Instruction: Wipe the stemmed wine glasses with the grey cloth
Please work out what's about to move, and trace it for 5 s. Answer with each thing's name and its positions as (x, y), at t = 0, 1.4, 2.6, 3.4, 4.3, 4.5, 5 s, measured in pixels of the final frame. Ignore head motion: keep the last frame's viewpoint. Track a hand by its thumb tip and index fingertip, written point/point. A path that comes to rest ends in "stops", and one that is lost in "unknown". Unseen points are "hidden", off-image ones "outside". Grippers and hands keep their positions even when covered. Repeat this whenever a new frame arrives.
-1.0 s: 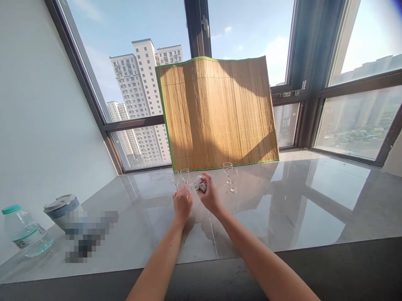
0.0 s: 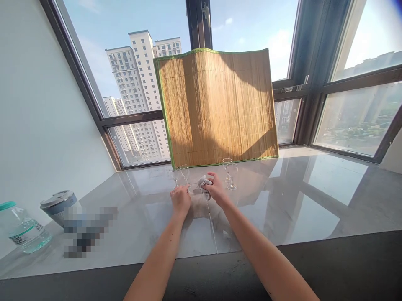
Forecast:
grey cloth: (205, 184) (204, 191) (214, 180) (209, 191) (203, 191) (206, 188) (207, 188)
stemmed wine glass: (197, 191) (199, 191) (201, 182) (205, 179) (208, 175) (214, 172) (215, 170)
left hand: (185, 192)/(189, 185) (197, 192)/(200, 185) (198, 198)/(203, 193) (187, 192)/(191, 186) (190, 193)/(190, 190) stops
right hand: (203, 185)/(208, 175) (201, 191)/(205, 180) (212, 185)/(214, 178) (207, 190)/(210, 183) (204, 195)/(204, 189) (209, 191)/(209, 184) (210, 190)/(209, 180)

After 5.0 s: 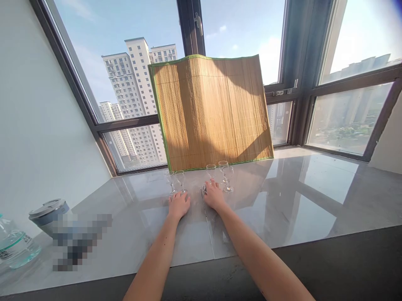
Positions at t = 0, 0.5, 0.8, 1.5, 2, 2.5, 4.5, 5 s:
grey cloth: (204, 191) (204, 191) (204, 191) (198, 189) (203, 191) (207, 184) hidden (213, 185)
stemmed wine glass: (180, 180) (177, 183) (177, 183) (191, 191) (192, 191) (182, 183) hidden (213, 178)
left hand: (189, 197)/(188, 194) (185, 198)/(185, 200) (181, 193)/(175, 189) (188, 197)/(190, 194) (182, 197)/(188, 192) (186, 191)/(186, 190) (180, 190)/(178, 187) (181, 188)/(181, 187)
right hand: (208, 194)/(205, 184) (208, 193)/(207, 181) (204, 198)/(205, 182) (199, 192)/(199, 174) (201, 193)/(203, 178) (202, 184)/(208, 175) unknown

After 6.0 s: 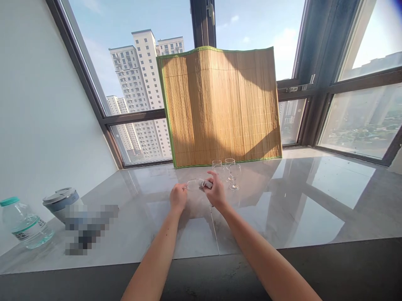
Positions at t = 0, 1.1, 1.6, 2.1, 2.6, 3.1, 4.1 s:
grey cloth: (207, 184) (248, 160) (249, 175) (248, 176) (248, 177) (247, 178) (238, 183)
stemmed wine glass: (193, 185) (190, 180) (188, 178) (201, 175) (193, 175) (172, 175) (172, 174)
left hand: (185, 188)/(188, 185) (194, 187)/(195, 187) (192, 191)/(191, 193) (205, 194)/(205, 189) (200, 192)/(200, 190) (182, 189)/(179, 188) (207, 195)/(208, 190)
right hand: (206, 188)/(205, 174) (246, 164)/(257, 154) (249, 175)/(254, 165) (249, 176)/(253, 167) (248, 176)/(252, 168) (247, 176)/(251, 168) (236, 182)/(234, 176)

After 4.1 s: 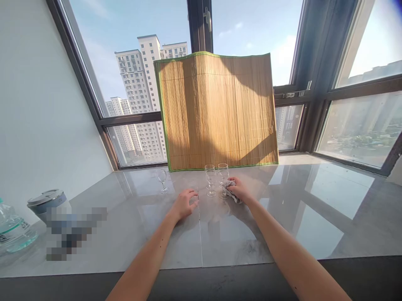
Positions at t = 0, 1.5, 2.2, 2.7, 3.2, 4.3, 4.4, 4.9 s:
grey cloth: (231, 190) (237, 182) stops
stemmed wine glass: (209, 174) (209, 174) (209, 174) (209, 174) (209, 174) (194, 175) (181, 177) (174, 178)
stemmed wine glass: (224, 181) (224, 181) (221, 184) (197, 200) (159, 195) stops
left hand: (198, 201)/(199, 196) (204, 206)/(203, 201) (230, 210)/(225, 201) (208, 235)/(205, 222) (166, 216)/(163, 213) (204, 191)/(200, 188) (193, 191)/(187, 189) (224, 194)/(222, 187)
right hand: (229, 188)/(228, 182) (238, 183)/(238, 175) stops

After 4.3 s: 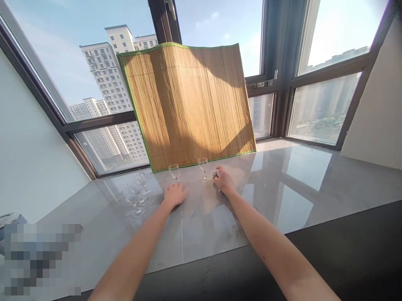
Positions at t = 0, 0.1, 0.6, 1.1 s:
stemmed wine glass: (175, 174) (161, 179) (154, 181) (154, 181)
stemmed wine glass: (203, 168) (203, 168) (203, 168) (190, 174)
left hand: (187, 188)/(183, 186) (176, 190)/(171, 189) (205, 189)/(204, 182) (201, 190)/(199, 188)

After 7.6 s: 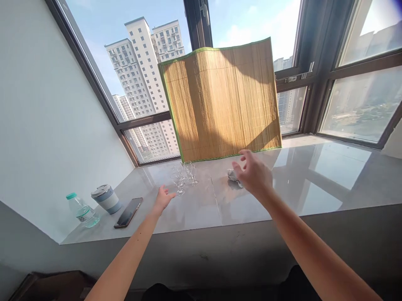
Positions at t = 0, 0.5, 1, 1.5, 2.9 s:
grey cloth: (233, 176) (216, 175) (216, 174) (214, 168) (221, 166)
stemmed wine glass: (179, 184) (180, 179) (208, 173) (199, 169) (211, 172)
left hand: (175, 192)/(166, 185) (184, 187)/(183, 187) (206, 178)/(208, 174) (201, 175)/(200, 172) (206, 179)/(206, 173)

